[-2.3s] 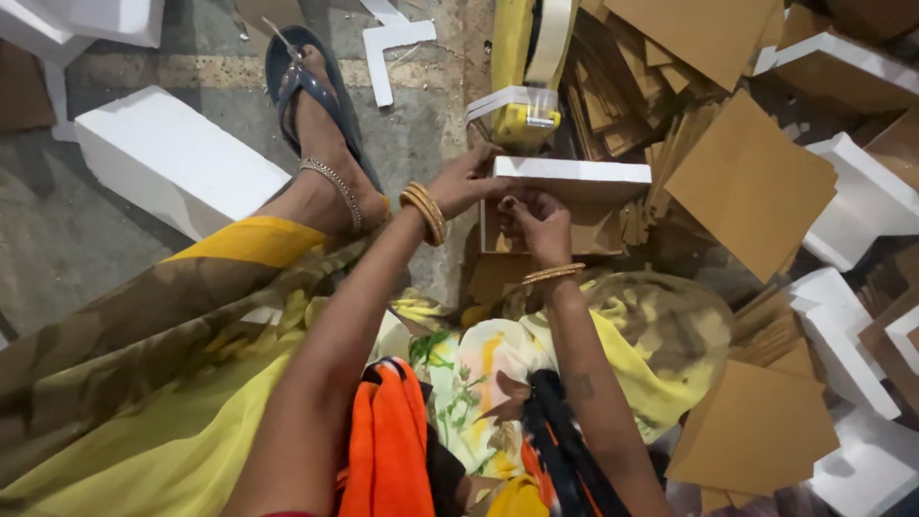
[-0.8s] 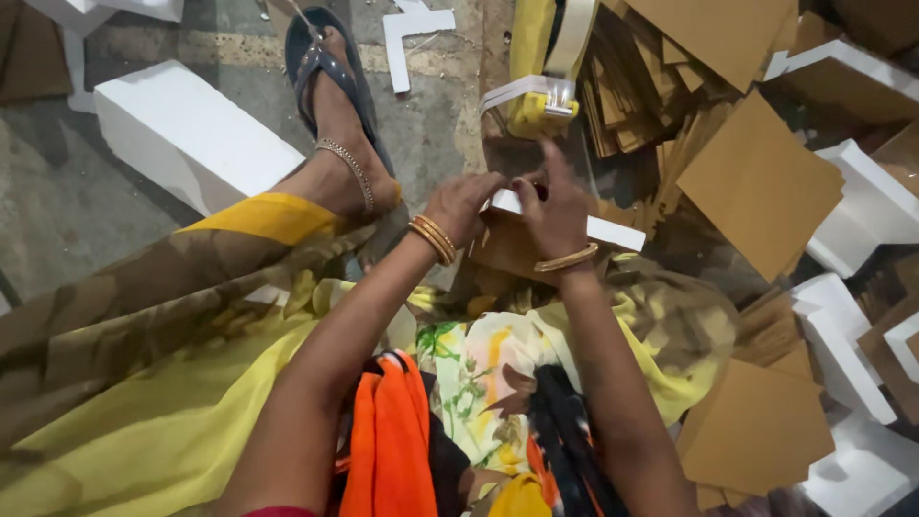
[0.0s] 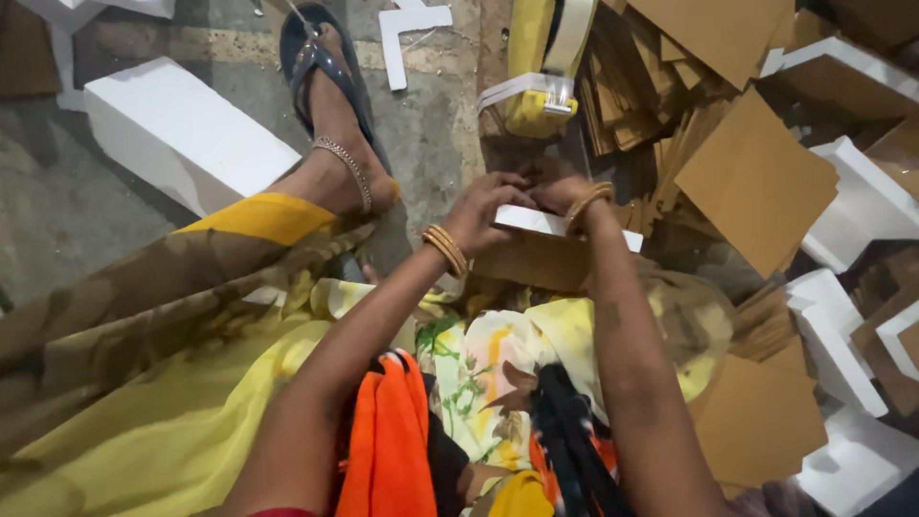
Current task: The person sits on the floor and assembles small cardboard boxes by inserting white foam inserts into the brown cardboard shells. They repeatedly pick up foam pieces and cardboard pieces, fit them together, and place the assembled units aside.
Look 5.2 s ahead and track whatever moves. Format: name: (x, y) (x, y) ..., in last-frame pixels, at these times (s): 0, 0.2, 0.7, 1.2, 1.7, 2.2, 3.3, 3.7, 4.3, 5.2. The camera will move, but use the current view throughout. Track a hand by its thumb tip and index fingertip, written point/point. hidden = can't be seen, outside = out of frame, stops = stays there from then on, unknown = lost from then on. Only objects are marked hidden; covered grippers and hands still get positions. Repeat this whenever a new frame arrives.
white foam corner with cardboard lining: (560, 244) (559, 246) (557, 230) (558, 195) outside hidden hidden hidden hidden hidden
white foam corner piece: (187, 136) (187, 136) (187, 136) (187, 136) (187, 136) (217, 150) (232, 156) (223, 143) outside outside
stack of brown cardboard sheets: (711, 29) (711, 29) (711, 29) (711, 29) (711, 29) (711, 29) (711, 29) (711, 29) (711, 29) outside
brown cardboard sheet: (504, 262) (504, 262) (504, 262) (504, 262) (504, 262) (504, 262) (501, 246) (496, 244) (482, 265) (482, 265)
left hand: (513, 237)/(530, 203) (516, 235)/(527, 204) (504, 218)/(513, 189) (470, 177)/(457, 138) (200, 57)/(155, 37) (200, 108)/(154, 103) (242, 147)/(190, 114) (198, 65)/(127, 9) (310, 74)/(279, 32) (326, 56)/outside
right hand: (523, 194)/(519, 174) (531, 187)/(521, 171) (516, 223)/(532, 192) (616, 214)/(616, 172) (620, 68)/(608, 42) (458, 199)/(459, 166) (519, 237)/(557, 191) (521, 230)/(551, 192) (566, 184)/(584, 154) (715, 26)/(793, 50)

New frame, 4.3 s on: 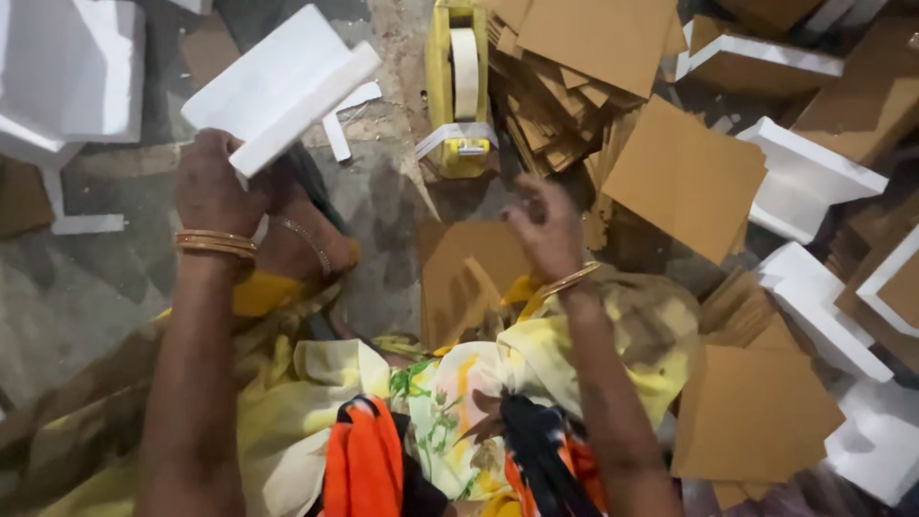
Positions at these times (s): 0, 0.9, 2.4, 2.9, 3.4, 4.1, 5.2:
white foam corner piece: (280, 89) (293, 78) (308, 135) stops
stack of brown cardboard sheets: (596, 32) (598, 22) (501, 252) (450, 247) (462, 235) (466, 234) (459, 242)
left hand: (264, 169)/(230, 142) (273, 152)/(172, 86) (411, 285)/(411, 218) (377, 281)/(383, 225) (410, 250)/(372, 158) (430, 257)/(433, 210) (408, 276)/(363, 194)
right hand: (515, 214)/(525, 184) (625, 47)/(705, 50) (543, 272)/(554, 240) (522, 291)/(522, 263) (519, 288)/(521, 257) (551, 294)/(534, 255) (518, 293)/(512, 274)

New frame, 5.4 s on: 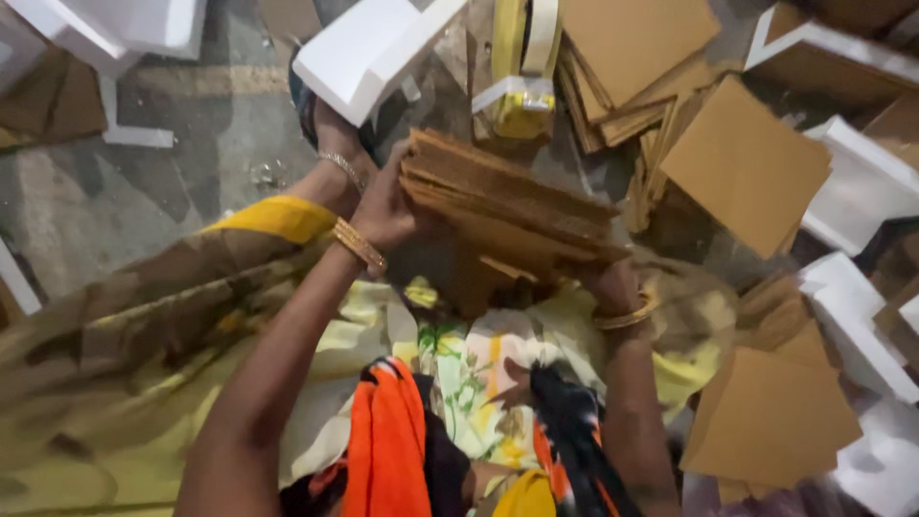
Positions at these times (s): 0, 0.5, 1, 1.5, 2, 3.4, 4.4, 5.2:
white foam corner piece: (373, 50) (373, 50) (373, 50) (373, 50) (373, 50) (536, 235) (503, 258) (513, 228)
stack of brown cardboard sheets: (505, 204) (512, 231) (521, 200) (508, 218) (502, 228) (509, 219) stops
left hand: (446, 221)/(428, 137) (453, 218)/(453, 189) (452, 226)/(449, 188) (451, 219)/(437, 226) (457, 246)/(424, 245) (458, 188)/(463, 164) (475, 244)/(481, 215) (499, 218)/(506, 177)
right hand: (561, 260)/(574, 222) (564, 236)/(560, 216) (561, 238)/(571, 217) (580, 223)/(559, 221) (542, 239)/(555, 231) (611, 250)/(615, 210) (527, 248)/(575, 207) (547, 221)/(571, 190)

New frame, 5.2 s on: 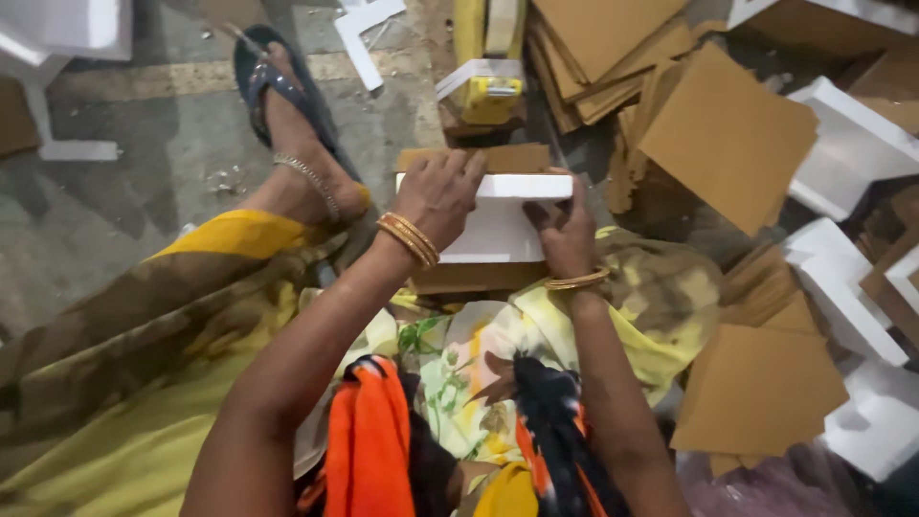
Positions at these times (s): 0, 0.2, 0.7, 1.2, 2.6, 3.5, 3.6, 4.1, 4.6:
white foam corner piece: (491, 213) (489, 219) (491, 222) (490, 219) (493, 220) (495, 216) (497, 215) (498, 205) (504, 190)
brown cardboard sheet: (725, 139) (725, 139) (732, 125) (719, 138) (723, 132) (718, 135) (727, 132) (469, 268) (476, 240)
left hand: (475, 204)/(479, 161) (474, 212)/(475, 182) (477, 211)/(477, 178) (477, 213)/(475, 181) (482, 211)/(478, 176) (484, 209)/(476, 180) (486, 207)/(479, 178) (488, 203)/(484, 161) (482, 232)/(480, 173)
right hand: (525, 205)/(547, 171) (564, 220)/(570, 170) (709, 202)/(723, 149) (702, 181)/(729, 140) (674, 186)/(718, 102) (742, 132)/(800, 104) (773, 129)/(818, 103) (518, 259)/(495, 249) (495, 224)/(489, 204)

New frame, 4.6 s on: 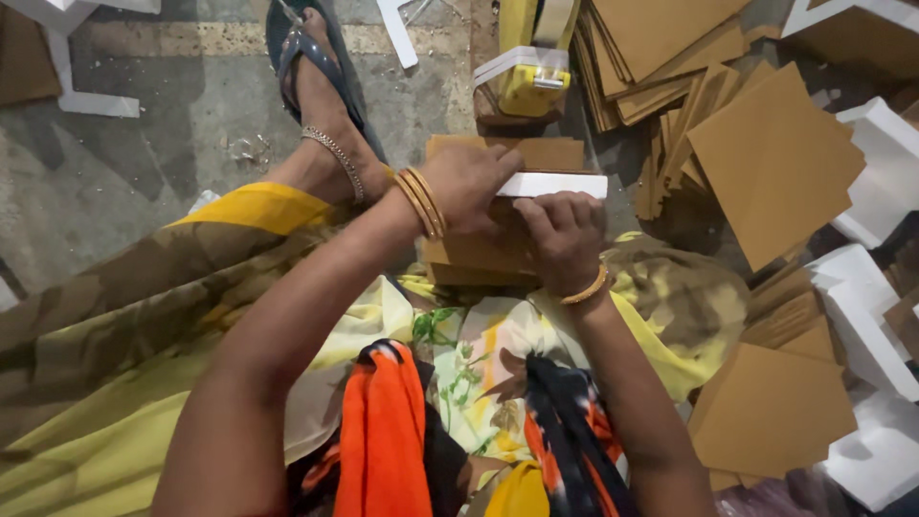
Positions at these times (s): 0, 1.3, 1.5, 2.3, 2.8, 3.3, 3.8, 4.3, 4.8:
white foam corner piece: (528, 187) (522, 172) (523, 168) (515, 166) (492, 146) (500, 150) (499, 140) (505, 140) (505, 147)
brown cardboard sheet: (503, 237) (512, 215) (512, 211) (508, 211) (485, 194) (494, 201) (490, 190) (496, 189) (496, 194)
left hand: (507, 229)/(510, 167) (492, 178)/(506, 153) (493, 175)/(505, 152) (486, 170)/(500, 145) (464, 144)/(478, 113) (469, 159)/(485, 123) (471, 146)/(484, 112) (473, 145)/(486, 117) (478, 145)/(487, 128)
right hand: (522, 222)/(519, 201) (627, 205)/(626, 186) (603, 178)/(608, 128) (572, 207)/(577, 192) (544, 208)/(541, 194) (593, 94)/(584, 84) (543, 165)/(545, 161) (551, 177)/(566, 164) (582, 148)/(603, 93)

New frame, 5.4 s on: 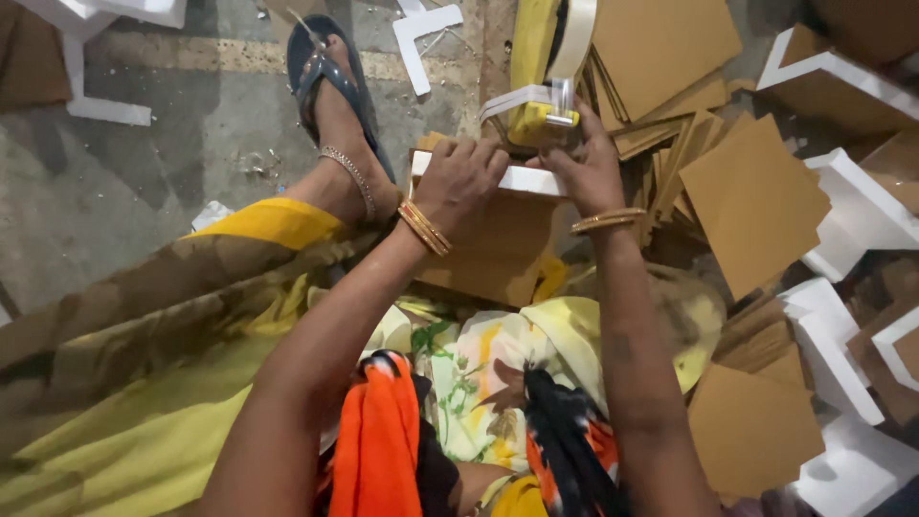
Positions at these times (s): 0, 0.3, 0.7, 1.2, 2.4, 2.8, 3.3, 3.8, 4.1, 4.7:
white foam corner piece: (514, 180) (527, 216) (525, 198) (526, 204) (588, 185) (586, 184) (586, 182) (578, 221) (567, 221) (569, 216)
brown cardboard sheet: (500, 225) (500, 251) (501, 243) (513, 245) (571, 232) (573, 232) (562, 232) (551, 255) stops
left hand: (493, 173)/(498, 159) (503, 203)/(511, 190) (505, 192)/(513, 179) (453, 202)/(475, 166) (519, 201)/(529, 160) (523, 196)/(520, 161) (510, 197)/(519, 162) (496, 221)/(510, 196) (502, 229)/(500, 199) (496, 230)/(498, 198)
right hand: (544, 153)/(566, 98) (556, 207)/(552, 163) (562, 220)/(578, 186) (577, 246)/(577, 206) (523, 213)/(525, 203) (518, 225)/(517, 211) (548, 148)/(575, 96) (531, 187)/(580, 110) (528, 191)/(564, 115) (553, 242)/(559, 187)

